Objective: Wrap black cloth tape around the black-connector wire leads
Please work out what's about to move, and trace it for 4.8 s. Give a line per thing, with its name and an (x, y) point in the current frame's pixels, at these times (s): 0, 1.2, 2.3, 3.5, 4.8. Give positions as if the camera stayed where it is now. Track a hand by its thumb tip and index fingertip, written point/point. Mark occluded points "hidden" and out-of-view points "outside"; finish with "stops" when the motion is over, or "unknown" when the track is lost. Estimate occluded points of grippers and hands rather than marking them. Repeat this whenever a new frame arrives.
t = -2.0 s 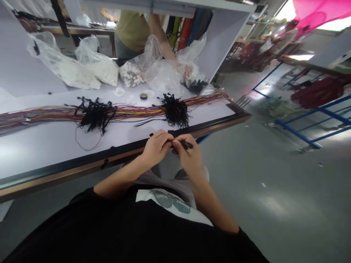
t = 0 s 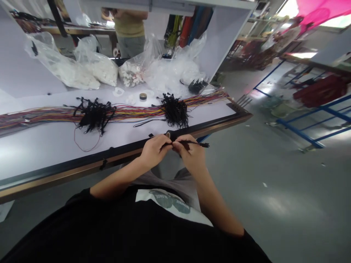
black cloth tape roll: (171, 136) (169, 136) (168, 137) (174, 144) (162, 142)
wire lead with black connectors: (184, 142) (188, 145) (190, 143) (193, 146) (198, 147)
left hand: (170, 145)/(169, 144) (169, 144)/(165, 136) (167, 148)/(166, 147) stops
right hand: (174, 141)/(174, 144) (173, 142)/(175, 145) (171, 144)/(174, 145) (176, 141)/(179, 149) (174, 146)/(176, 151)

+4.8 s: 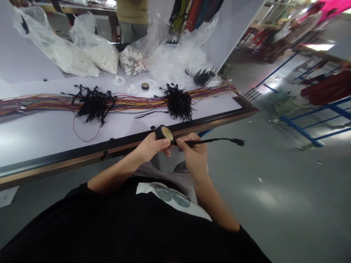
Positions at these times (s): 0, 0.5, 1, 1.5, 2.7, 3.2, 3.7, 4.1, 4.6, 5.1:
black cloth tape roll: (165, 135) (177, 153) (175, 146) (174, 148) (164, 147) (177, 150) (182, 151) (187, 152) (173, 138) (176, 148)
wire lead with black connectors: (203, 141) (198, 142) (179, 137) (172, 136) (157, 136) (172, 138) (183, 159) (184, 143) (163, 139) hidden
left hand: (173, 141)/(170, 142) (172, 149)/(170, 147) (167, 147)/(167, 147) (169, 149)/(168, 151) (164, 149)/(163, 151) (167, 150)/(164, 152) (171, 167)/(168, 170) (176, 164)/(169, 167) (158, 147)/(153, 150) (116, 104)/(111, 104)
right hand: (177, 139)/(179, 144) (173, 141)/(177, 147) (171, 146)/(168, 137) (171, 146)/(167, 136) (164, 147)/(157, 138) (172, 148)/(167, 148) (184, 147)/(186, 156) (178, 155)/(173, 151) (163, 135)/(167, 142) (173, 139)/(175, 144)

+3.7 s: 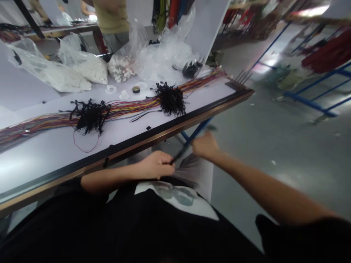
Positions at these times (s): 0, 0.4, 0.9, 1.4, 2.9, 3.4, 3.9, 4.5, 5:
black cloth tape roll: (179, 145) (183, 145) (168, 134) (173, 143) (175, 139) (165, 132) (177, 142) (164, 130) (171, 146)
wire lead with black connectors: (180, 153) (178, 137) (159, 136) hidden hidden hidden hidden hidden hidden
wire lead with black connectors: (145, 114) (145, 114) (145, 114) (145, 114) (171, 136) (169, 146) (174, 137) (176, 140) (174, 142)
left hand: (170, 163)/(167, 165) (174, 159)/(168, 163) (156, 145)/(152, 149) (110, 111)/(105, 111) (166, 136)/(169, 137) (176, 143)/(169, 137) (172, 143)/(171, 141) (176, 135)/(170, 137) (170, 143)/(168, 143)
right hand: (181, 141)/(185, 150) (174, 149)/(170, 147) (157, 132)/(163, 138) (168, 135)/(171, 140) (170, 141)/(170, 132) (175, 139)/(170, 139) (178, 135)/(177, 139) (174, 138)/(174, 142) (174, 141)/(175, 146)

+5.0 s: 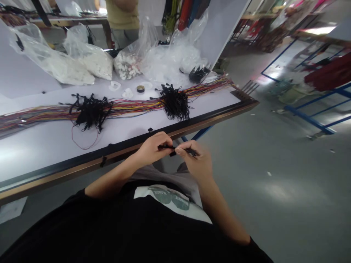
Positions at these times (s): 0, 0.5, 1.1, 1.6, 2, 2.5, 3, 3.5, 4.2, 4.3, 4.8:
black cloth tape roll: (173, 151) (163, 136) (169, 131) (164, 149) (178, 148) (171, 132) (163, 134) (173, 140) (168, 136) (169, 133) (163, 153)
wire lead with black connectors: (177, 148) (177, 146) (183, 142) (192, 141) (189, 142) (186, 143) (184, 146) (192, 145) (185, 144) (186, 143) (189, 144)
left hand: (172, 148)/(170, 148) (174, 142)/(170, 139) (167, 142)/(167, 144) (173, 163)/(171, 142) (169, 145)/(169, 145) (166, 145)/(168, 143) (172, 137)/(168, 138) (171, 151)/(168, 143) (168, 146)/(165, 146) (170, 144)/(166, 142) (171, 166)/(168, 144)
right hand: (176, 147)/(178, 152) (175, 144)/(176, 149) (174, 142)/(175, 142) (181, 137)/(182, 142) (179, 141)/(180, 141) (177, 140)/(172, 140) (174, 141)/(174, 146) (180, 140)/(180, 145) (174, 141)/(174, 144) (173, 141)/(174, 144) (176, 139)/(176, 143)

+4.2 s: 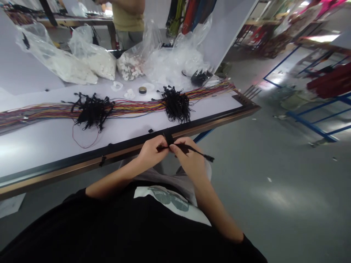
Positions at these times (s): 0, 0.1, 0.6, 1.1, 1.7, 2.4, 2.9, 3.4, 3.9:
black cloth tape roll: (168, 138) (169, 135) (163, 155) (168, 138) (167, 159) (166, 137) (164, 140) (176, 161) (178, 151)
wire lead with black connectors: (185, 147) (186, 146) (189, 147) (189, 148) (196, 147) (198, 149) (197, 150) (198, 146) (200, 151)
left hand: (168, 148)/(165, 147) (170, 146)/(166, 143) (170, 168)/(168, 146) (170, 147)/(166, 144) (172, 174)/(171, 149) (168, 145)/(165, 142) (169, 149)/(167, 147) (175, 159)/(171, 151) (171, 152)/(171, 149)

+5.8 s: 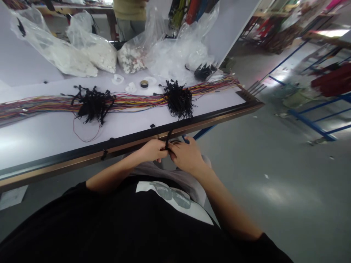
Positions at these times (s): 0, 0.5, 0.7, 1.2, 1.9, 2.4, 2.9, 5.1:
black cloth tape roll: (174, 145) (192, 147) (188, 147) (193, 145) (202, 152) hidden hidden hidden
wire lead with black connectors: (169, 137) (179, 146) (189, 140) (185, 142) hidden hidden hidden hidden
wire lead with black connectors: hidden hidden hidden hidden hidden hidden (154, 76) (180, 134)
left hand: (166, 153)/(164, 157) (174, 166)/(170, 169) (177, 164)/(172, 167) (174, 152)/(169, 159) (98, 114)/(89, 111) (170, 97)/(163, 97) (154, 80)/(156, 81) (174, 136)/(178, 138)
right hand: (172, 151)/(167, 147) (188, 146)/(181, 142) (180, 148)/(176, 146) (183, 138)/(184, 147) (202, 146)/(197, 151) (197, 154)/(193, 159) (191, 154)/(188, 159) unknown

